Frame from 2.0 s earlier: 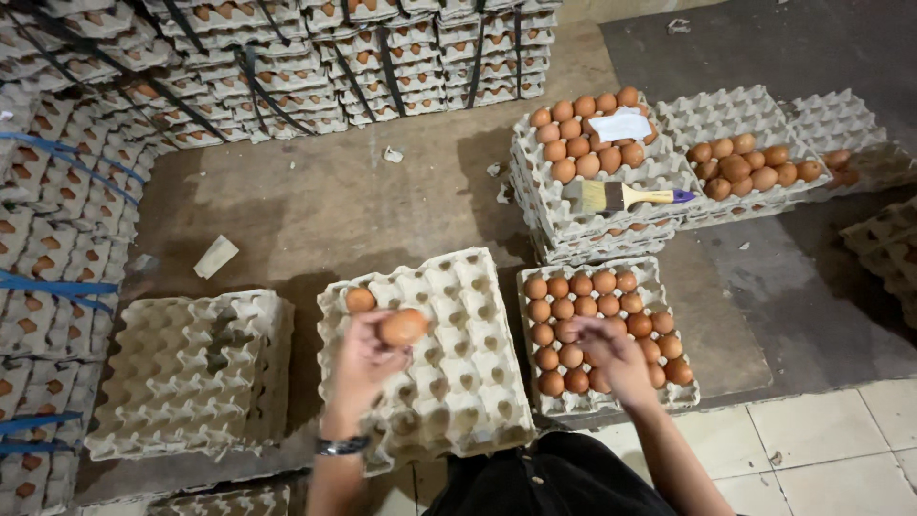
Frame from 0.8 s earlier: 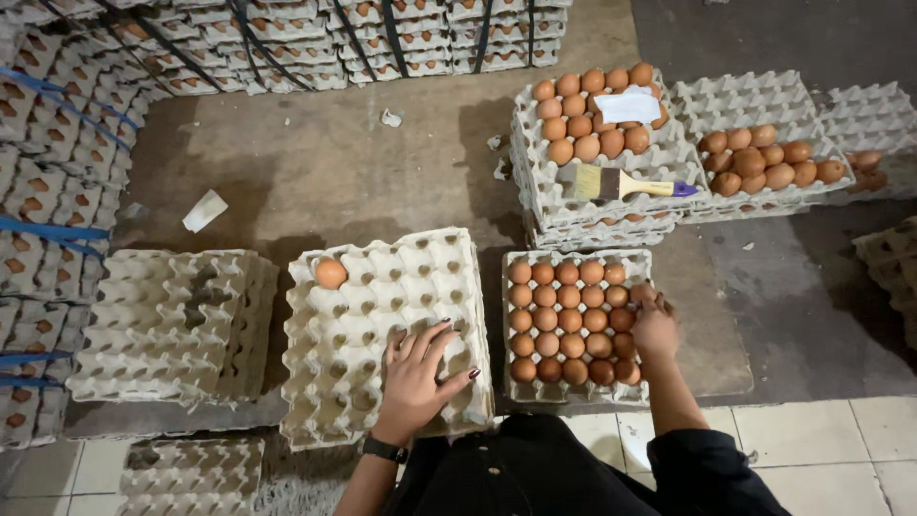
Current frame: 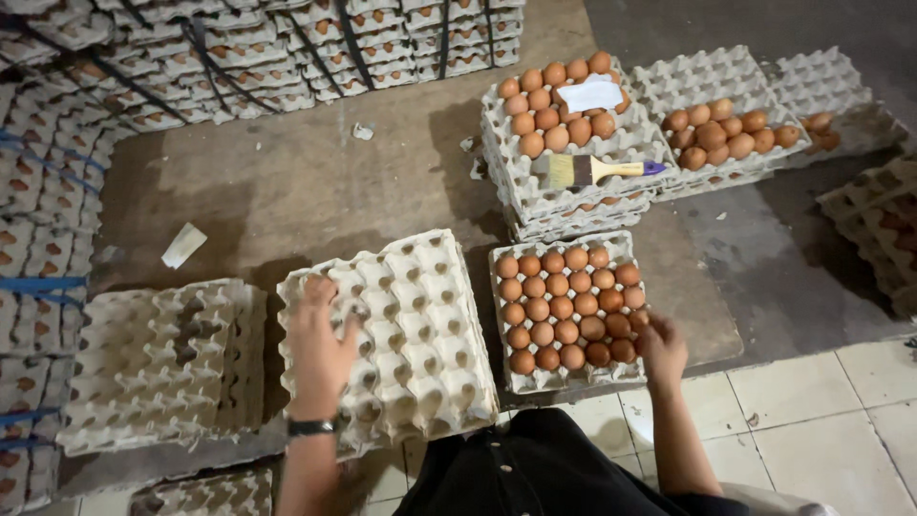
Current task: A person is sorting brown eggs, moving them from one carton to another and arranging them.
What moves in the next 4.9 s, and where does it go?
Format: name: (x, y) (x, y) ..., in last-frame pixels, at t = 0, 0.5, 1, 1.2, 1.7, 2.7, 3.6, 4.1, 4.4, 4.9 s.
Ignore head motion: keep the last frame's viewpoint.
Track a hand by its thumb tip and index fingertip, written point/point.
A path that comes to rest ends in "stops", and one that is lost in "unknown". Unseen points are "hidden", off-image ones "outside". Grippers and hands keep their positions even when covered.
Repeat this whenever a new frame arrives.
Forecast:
brown egg: (319, 288) (319, 284) (415, 327) (483, 359) (618, 279) (614, 253) (614, 253) (614, 253) hidden hidden
grey cardboard egg tray: (387, 341) (387, 341) (387, 341) (387, 341) (387, 341) (387, 341) (378, 342) (428, 325) (628, 280) (623, 322)
left hand: (356, 309)/(339, 280) (328, 297)/(316, 273) (405, 339)/(411, 312) (472, 371)/(469, 338) (456, 381)/(449, 352) (450, 382)/(449, 354) (316, 404)/(283, 391) (300, 385)/(309, 351) (353, 382)/(322, 354) (426, 368)/(396, 328)
right hand: (641, 323)/(646, 312) (641, 342)/(644, 319) (519, 366)/(506, 326) (499, 366)/(488, 332) (614, 278)/(617, 274) (570, 278)/(579, 265) (476, 351)/(470, 333) (574, 366)/(548, 332) (730, 345)/(721, 325) (728, 369)/(718, 351)

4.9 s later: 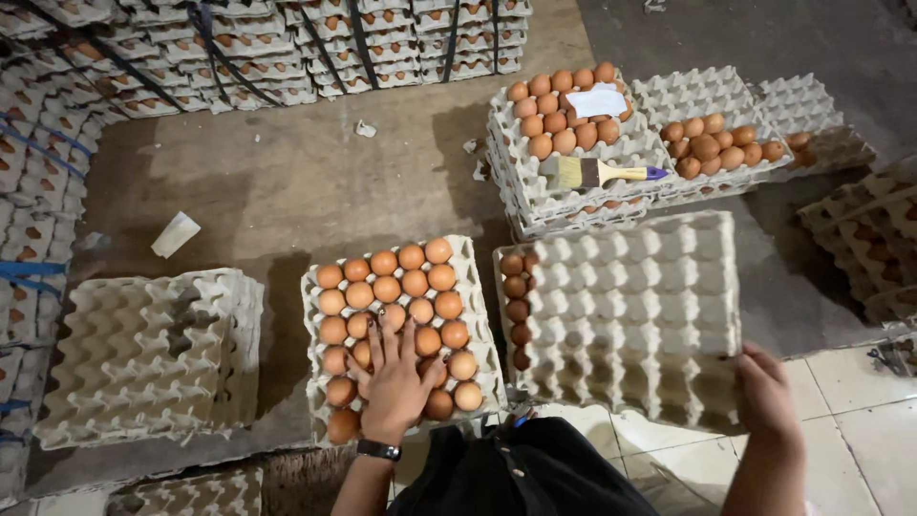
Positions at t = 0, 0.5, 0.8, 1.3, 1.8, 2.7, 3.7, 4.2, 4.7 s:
grey cardboard egg tray: (633, 318) (640, 302) (652, 312) (594, 308) (581, 304) stops
paintbrush with purple-tipped handle: (602, 172) (602, 172) (602, 172) (602, 172) (602, 172) (602, 172) (458, 298) (403, 345) (355, 366)
left hand: (442, 359)/(411, 319) (438, 355)/(407, 320) (437, 353)/(409, 316) (439, 353)/(412, 317) (440, 351)/(413, 316) (437, 348)/(395, 316) (422, 345)/(392, 314) (352, 371)/(325, 344) (349, 366)/(330, 333)
right hand: (730, 364)/(721, 347) (733, 356)/(725, 332) (695, 387)/(689, 368) (573, 399)/(572, 384) (571, 382)/(564, 390) (618, 201)/(622, 193) (445, 315)/(455, 292) (395, 363)/(404, 348) (375, 378)/(340, 378)

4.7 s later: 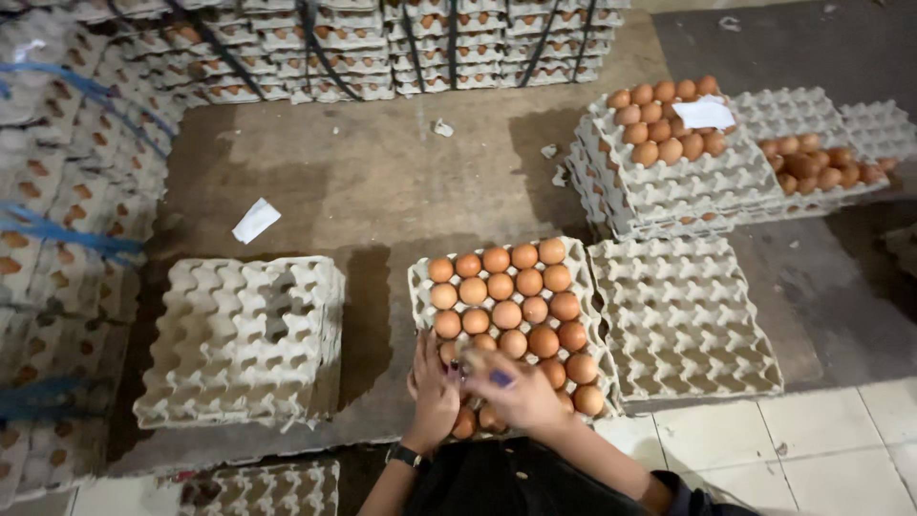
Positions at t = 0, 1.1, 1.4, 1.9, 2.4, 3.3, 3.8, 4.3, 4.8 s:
paintbrush with purple-tipped handle: (479, 367) (547, 338) (596, 303) (553, 287) (578, 311) (580, 307) (614, 312) (648, 318) (616, 339)
right hand: (489, 381)/(460, 378) (525, 336)/(532, 330) (571, 306)/(579, 313) (536, 291)/(552, 283) (563, 317)/(576, 309) (565, 302)/(582, 304) (587, 303)/(603, 310) (625, 311)/(637, 312) (605, 327)/(616, 332)

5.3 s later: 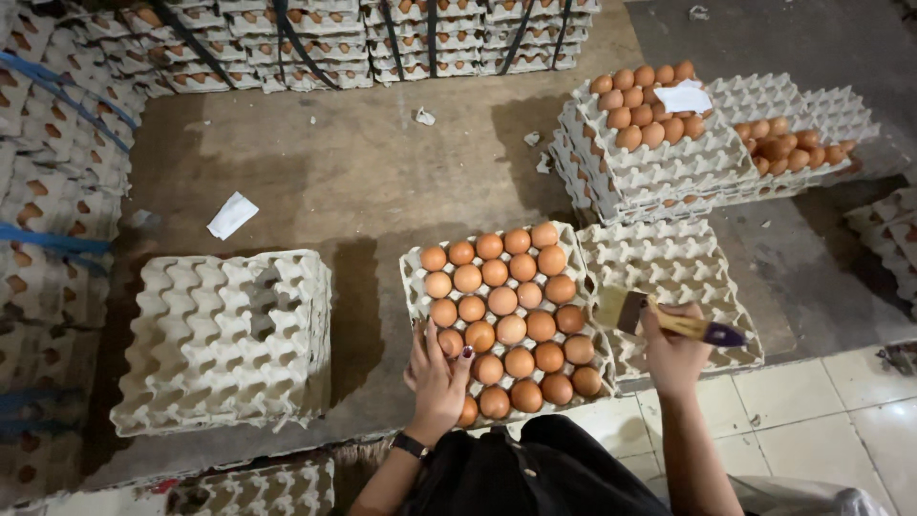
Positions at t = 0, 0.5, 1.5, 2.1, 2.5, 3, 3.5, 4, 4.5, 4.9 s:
paintbrush with purple-tipped handle: (666, 321) (644, 332) (562, 314) (623, 285) (557, 297) (536, 304) (575, 309) (659, 293) (694, 179) (675, 166)
left hand: (468, 355)/(430, 321) (464, 355)/(431, 321) (457, 355)/(434, 317) (462, 355)/(432, 318) (466, 358)/(434, 319) (470, 355)/(434, 319) (467, 356)/(432, 319) (453, 354)/(423, 320) (436, 350)/(416, 325) (436, 350)/(419, 325)
right hand: (647, 313)/(660, 318) (626, 313)/(639, 326) (545, 313)/(560, 306) (606, 284)/(613, 281) (546, 293)/(554, 292) (527, 303)/(543, 306) (558, 310)/(560, 305) (672, 283)/(658, 286) (707, 173)/(701, 176) (647, 196)/(647, 185)

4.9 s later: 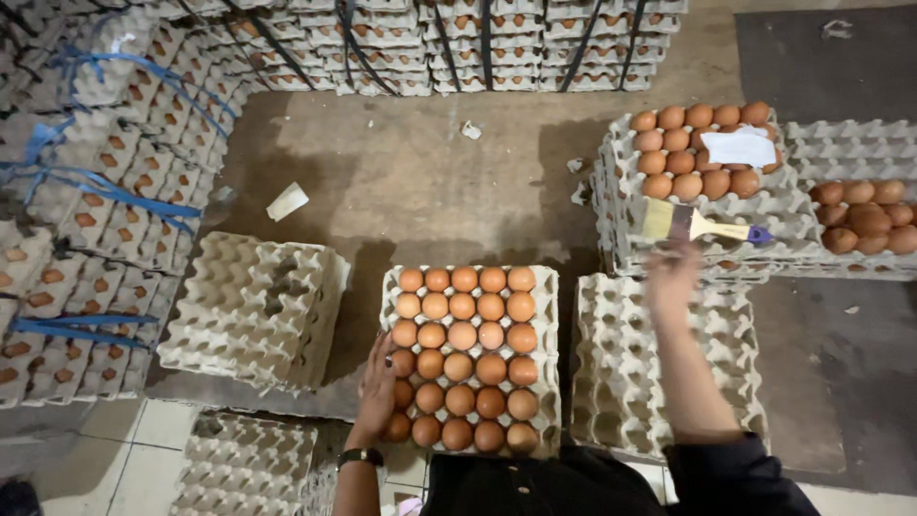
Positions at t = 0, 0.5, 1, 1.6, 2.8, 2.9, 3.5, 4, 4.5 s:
brown egg: (521, 278) (524, 274) (613, 283) stops
brown egg: (521, 307) (521, 307) (521, 307) (521, 307) (632, 293) (641, 292) stops
brown egg: (493, 280) (493, 280) (493, 280) (493, 280) (493, 280) (493, 280) (493, 280) (503, 275) (671, 286)
left hand: (390, 363)/(388, 335) (394, 362)/(390, 334) (394, 359)/(391, 332) (394, 362)/(390, 334) (391, 357)/(388, 328) (388, 356)/(388, 330) (412, 375)/(386, 358) (410, 376)/(385, 367) (410, 378)/(387, 358)
right hand: (651, 253)/(656, 241) (515, 279)/(521, 267) (632, 296)/(626, 308) (488, 285)/(488, 262) (617, 300)/(634, 278) (634, 302)/(644, 277) (495, 291)/(484, 267) (517, 265)/(508, 242) (664, 283)/(682, 277)

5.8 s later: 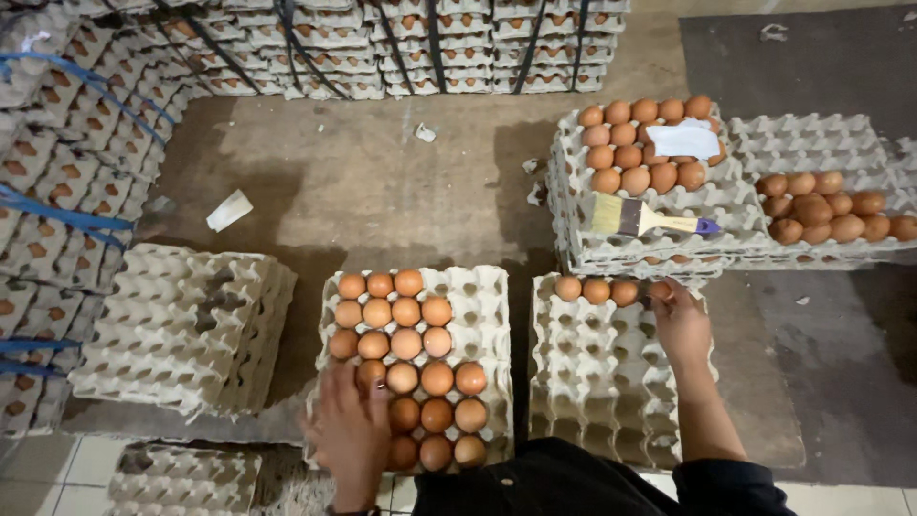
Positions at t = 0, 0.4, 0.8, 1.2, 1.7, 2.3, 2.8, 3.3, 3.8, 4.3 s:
brown egg: (470, 378) (470, 378) (472, 379) (636, 300) (677, 299) stops
brown egg: (470, 414) (470, 414) (470, 414) (470, 414) (470, 414) (473, 410) (574, 313) (570, 323) stops
brown egg: (468, 450) (468, 450) (468, 450) (468, 450) (468, 450) (468, 450) (468, 450) (472, 456) (592, 321) (598, 328)
left hand: (379, 388)/(347, 365) (450, 390)/(427, 348) stops
right hand: (655, 301)/(667, 278) (628, 286)/(614, 293) (471, 394)/(458, 366) (619, 291)/(613, 289) (661, 298)/(665, 293) (473, 427)/(461, 400) (570, 322)/(575, 300) (469, 472)/(468, 440) (581, 333)/(595, 308) (462, 335)/(445, 320)

